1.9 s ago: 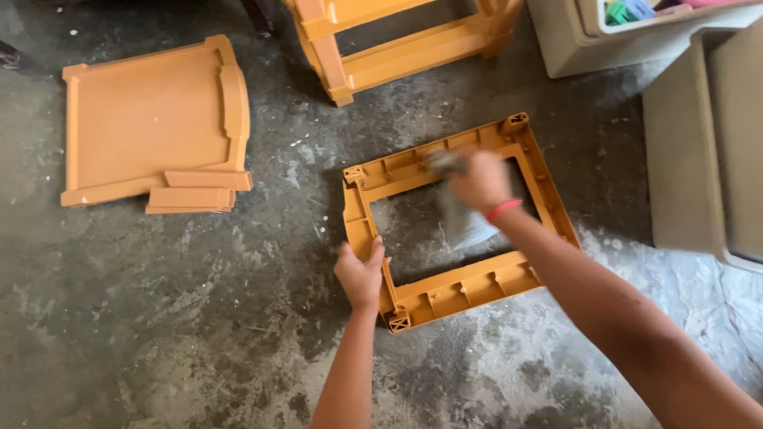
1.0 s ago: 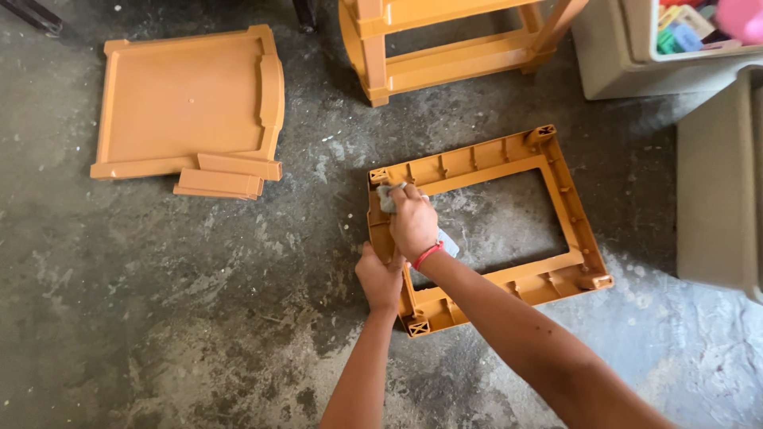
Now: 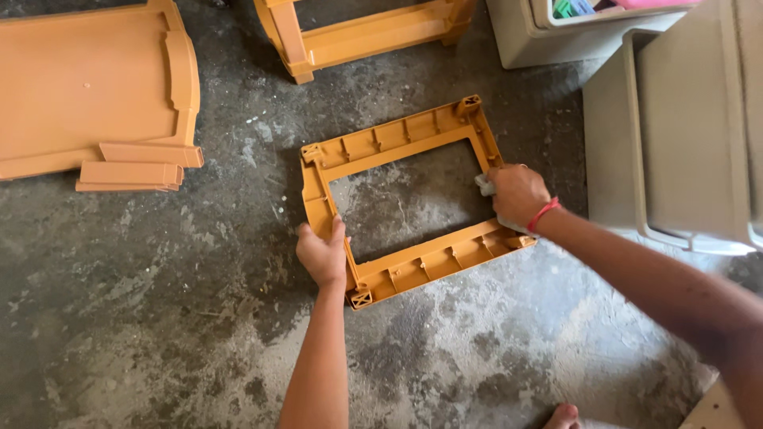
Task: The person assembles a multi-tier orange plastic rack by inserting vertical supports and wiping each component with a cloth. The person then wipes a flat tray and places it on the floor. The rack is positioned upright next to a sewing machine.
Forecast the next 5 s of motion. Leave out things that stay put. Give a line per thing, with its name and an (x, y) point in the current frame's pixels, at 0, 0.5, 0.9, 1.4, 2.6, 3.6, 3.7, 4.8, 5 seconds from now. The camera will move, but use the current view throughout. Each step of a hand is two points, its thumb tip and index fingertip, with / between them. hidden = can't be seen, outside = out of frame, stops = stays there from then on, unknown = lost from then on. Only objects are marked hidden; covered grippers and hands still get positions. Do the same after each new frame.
grey-blue cloth: (491, 188) (491, 235) (411, 264) (505, 231) (432, 269) (481, 268) (481, 266) (511, 270) (521, 265)
right hand: (502, 197)/(492, 181) (498, 233)/(492, 225) (390, 296)/(376, 287) (511, 244)/(496, 238) (414, 263)/(398, 263) (454, 266)/(441, 261) (465, 270)/(440, 269) (484, 266)/(467, 258) (492, 267)/(471, 260)

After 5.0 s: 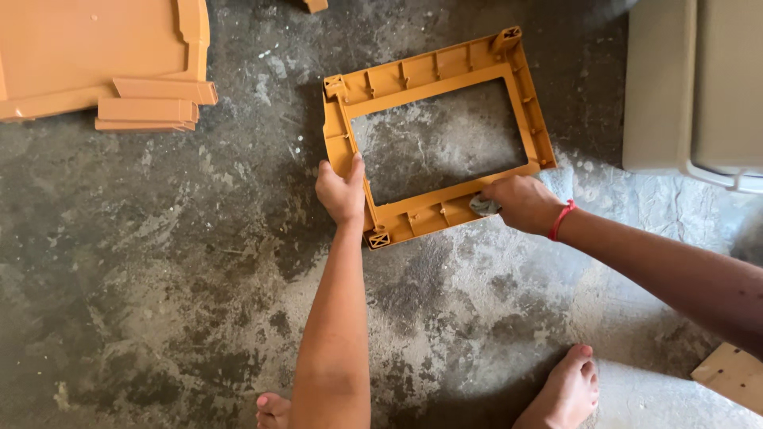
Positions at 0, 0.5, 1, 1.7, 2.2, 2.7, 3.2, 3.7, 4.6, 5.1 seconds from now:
orange plastic shelf frame: (438, 139) (436, 143) (436, 144) (440, 155) (444, 159) (439, 149) (401, 125) (327, 137) (504, 233) hidden
grey-blue cloth: (536, 191) (569, 209) (565, 175) (591, 145) (613, 180) (626, 226) (626, 226) (626, 226) hidden hidden
left hand: (358, 154)/(341, 164) (358, 155)/(339, 164) (356, 153)/(338, 164) (364, 161)/(345, 167) (366, 163)/(345, 170) (353, 153)/(333, 163) (293, 127)/(287, 125) (177, 160)/(159, 146) (255, 281)/(197, 221) unknown
right hand: (505, 206)/(485, 199) (530, 197)/(504, 192) (526, 198)/(508, 193) (547, 178)/(539, 170) (570, 206)/(567, 207) (545, 188)/(547, 180) outside outside (599, 25)/(524, 94) unknown

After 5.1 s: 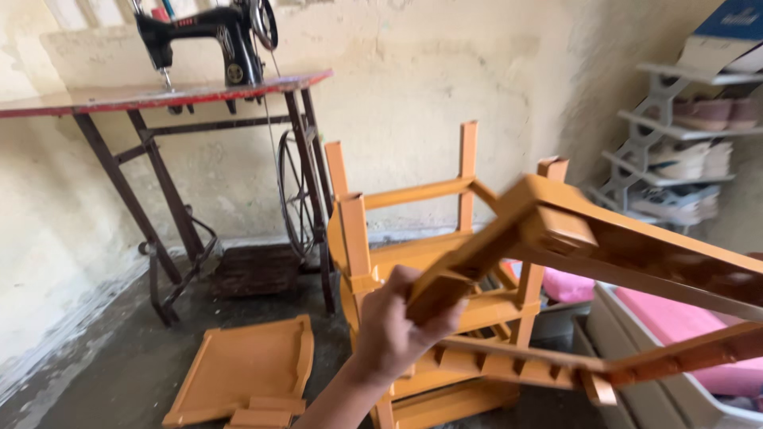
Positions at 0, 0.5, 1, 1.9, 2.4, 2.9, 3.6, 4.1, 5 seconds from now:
orange plastic shelf frame: (596, 292) (688, 220) (521, 99) (431, 131) (442, 127) (443, 134) (437, 142) (424, 146) (428, 132)
orange multi-tier plastic rack: (441, 286) (441, 286) (441, 286) (441, 286) (441, 286) (441, 286) (439, 285) (431, 272) (441, 249)
left hand: (462, 306)/(438, 294) (613, 210)/(605, 172) (334, 94)/(347, 49) (333, 170)/(343, 182) (344, 164)/(358, 177) (347, 170)/(357, 185) (339, 176)/(362, 206) (320, 172)/(347, 198) (314, 164)/(342, 186)
right hand: (544, 291)/(523, 302) (624, 215)/(601, 209) (661, 116)/(659, 95) (541, 117)/(532, 112) (553, 110)/(542, 111) (553, 116)/(542, 117) (556, 123)/(545, 123) (538, 118)/(528, 138) (531, 107)/(517, 127)

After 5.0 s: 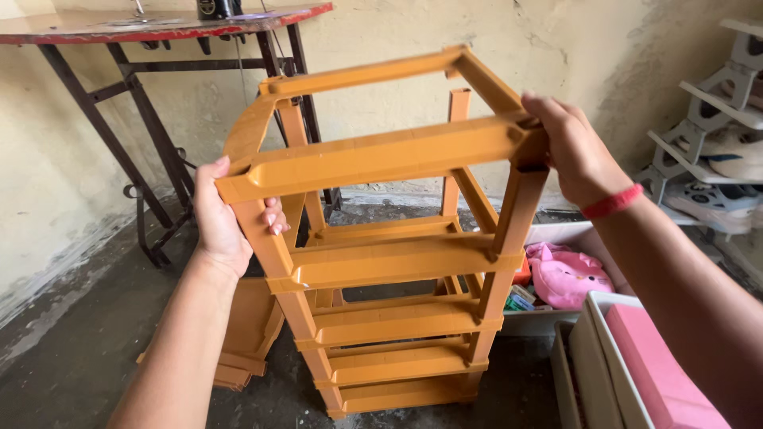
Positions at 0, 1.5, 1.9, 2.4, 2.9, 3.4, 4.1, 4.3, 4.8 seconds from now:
orange plastic shelf frame: (381, 119) (374, 149) (382, 133) (381, 137) (390, 160) (357, 128) (400, 133) (399, 137) (372, 132)
orange multi-tier plastic rack: (387, 268) (377, 189) (381, 241) (385, 246) (382, 247) (357, 245) (401, 243) (393, 251) (369, 243)
right hand: (532, 90)/(514, 112) (468, 173)/(499, 137) (507, 185)/(503, 178) (490, 262)/(515, 226) (496, 203)/(513, 189) (432, 277)/(422, 232) (385, 294)/(395, 248) (374, 300)/(391, 253) (373, 328)/(392, 261)

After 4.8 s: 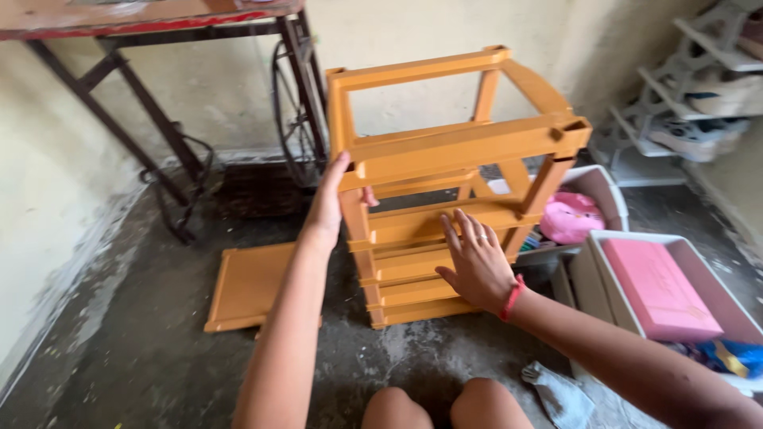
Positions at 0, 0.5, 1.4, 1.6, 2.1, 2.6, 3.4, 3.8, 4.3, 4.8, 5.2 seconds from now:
orange plastic shelf frame: (451, 113) (452, 114) (446, 120) (438, 123) (435, 122) (425, 115) (446, 113) (439, 104) stops
grey-blue cloth: (560, 396) (560, 396) (560, 396) (560, 396) (560, 396) (560, 396) (560, 396) (560, 396) (429, 330) (336, 283) (250, 293)
orange multi-tier plastic rack: (441, 203) (440, 208) (429, 200) (420, 202) (422, 201) (415, 201) (442, 203) (440, 191) stops
left hand: (344, 153)/(366, 170) (350, 159)/(368, 176) (563, 205)/(526, 173) (590, 157)/(571, 147) (578, 166)/(551, 160) (571, 167)/(554, 162) (400, 128)/(373, 141) (466, 175)/(451, 138) (518, 324)/(530, 304) (332, 300)/(331, 284) (296, 326)/(296, 298)
right hand: (441, 267)/(452, 213) (603, 115)/(624, 97) (563, 186)/(558, 177) (550, 194)/(549, 183) (608, 156)/(606, 138) (523, 101)/(524, 95) (518, 104)/(521, 95) (588, 237)/(583, 232) (529, 315)/(532, 305) (387, 287)/(382, 271) (308, 301)/(318, 296)

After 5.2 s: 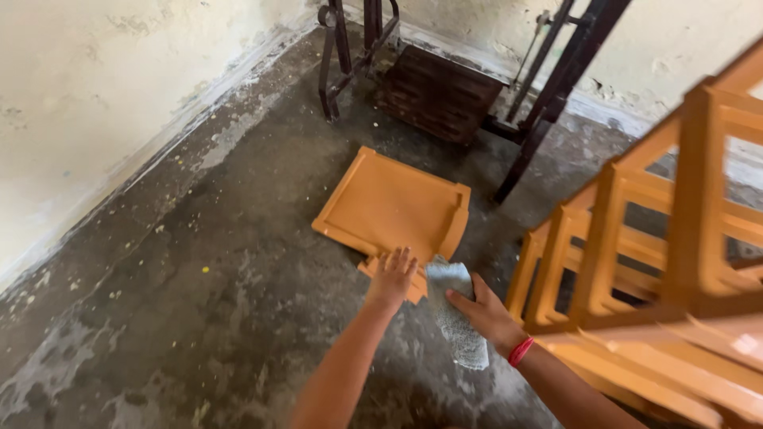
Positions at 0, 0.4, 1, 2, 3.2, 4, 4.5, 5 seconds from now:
grey-blue cloth: (455, 310) (456, 284) (509, 257) hidden hidden hidden hidden hidden
orange plastic support post: (411, 276) (422, 275) (420, 212) hidden hidden hidden hidden outside
left hand: (399, 286)/(414, 256) (410, 270)/(416, 255) (425, 229)/(418, 213) outside unknown
right hand: (450, 291)/(455, 284) (455, 270)/(461, 265) (512, 269)/(525, 235) unknown

